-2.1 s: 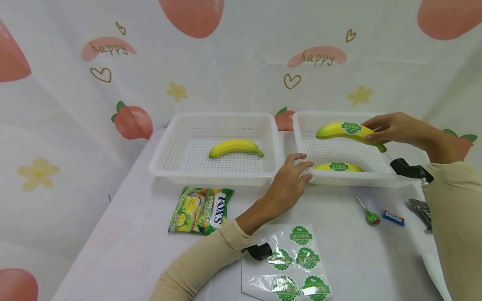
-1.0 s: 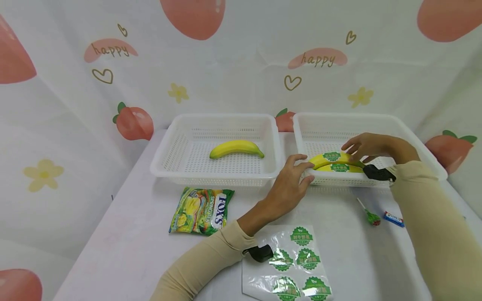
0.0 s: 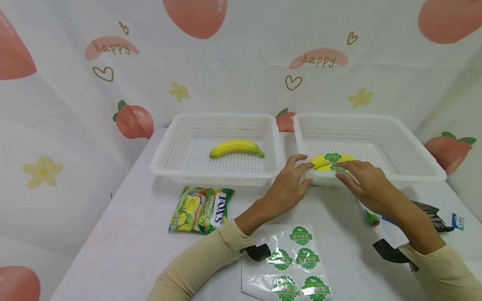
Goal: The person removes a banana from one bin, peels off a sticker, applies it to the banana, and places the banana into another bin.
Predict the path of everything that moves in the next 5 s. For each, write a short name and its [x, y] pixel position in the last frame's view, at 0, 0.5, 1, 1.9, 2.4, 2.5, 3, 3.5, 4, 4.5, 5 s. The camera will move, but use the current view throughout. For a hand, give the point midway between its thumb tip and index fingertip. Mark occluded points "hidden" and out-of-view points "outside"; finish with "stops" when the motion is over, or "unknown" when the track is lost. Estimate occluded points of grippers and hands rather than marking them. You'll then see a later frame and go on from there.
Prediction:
yellow banana: [237, 146] [237, 146] [237, 146] [237, 146] [237, 146] [237, 146] [237, 146] [237, 146] [231, 149] [229, 147] [240, 134]
left hand: [313, 174] [301, 191] [240, 180] [228, 175] stops
right hand: [335, 171] [332, 176] [331, 178] [304, 162] [253, 141] [247, 139] [236, 136] [238, 141] [242, 150] [240, 148] [257, 138]

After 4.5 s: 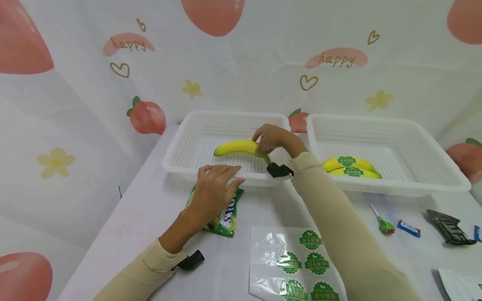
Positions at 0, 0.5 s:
yellow banana: [241, 146] [254, 133]
right hand: [252, 148] [270, 138]

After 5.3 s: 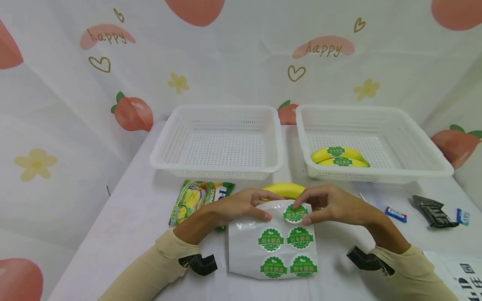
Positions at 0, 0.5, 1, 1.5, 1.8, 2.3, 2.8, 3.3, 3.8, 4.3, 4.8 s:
white sheet of green stickers: [272, 239] [272, 248] [281, 264] stops
round green sticker: [296, 213] [293, 207] [290, 212] [288, 203] [286, 198] [286, 189] [284, 192] [284, 192] [285, 195] stops
left hand: [277, 213] [278, 221] [287, 227] [279, 205] [277, 199] [279, 189] [279, 193] [276, 197] [277, 198] stops
right hand: [298, 217] [297, 207] [295, 212] [293, 208] [294, 195] [295, 188] [293, 190] [288, 194] [281, 200] [286, 201] [285, 202]

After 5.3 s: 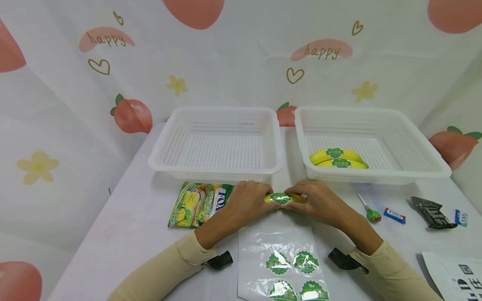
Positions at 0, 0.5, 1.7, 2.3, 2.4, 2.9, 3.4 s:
yellow banana: [283, 199] [286, 198] [343, 196] [356, 132] [352, 130] [338, 140] [335, 143]
round green sticker: [281, 198] [283, 197] [345, 193] [356, 129] [351, 127] [336, 137] [332, 140]
left hand: [273, 204] [292, 195] [314, 169] stops
right hand: [285, 202] [285, 202] [354, 196] [366, 132] [362, 130] [347, 139] [343, 142]

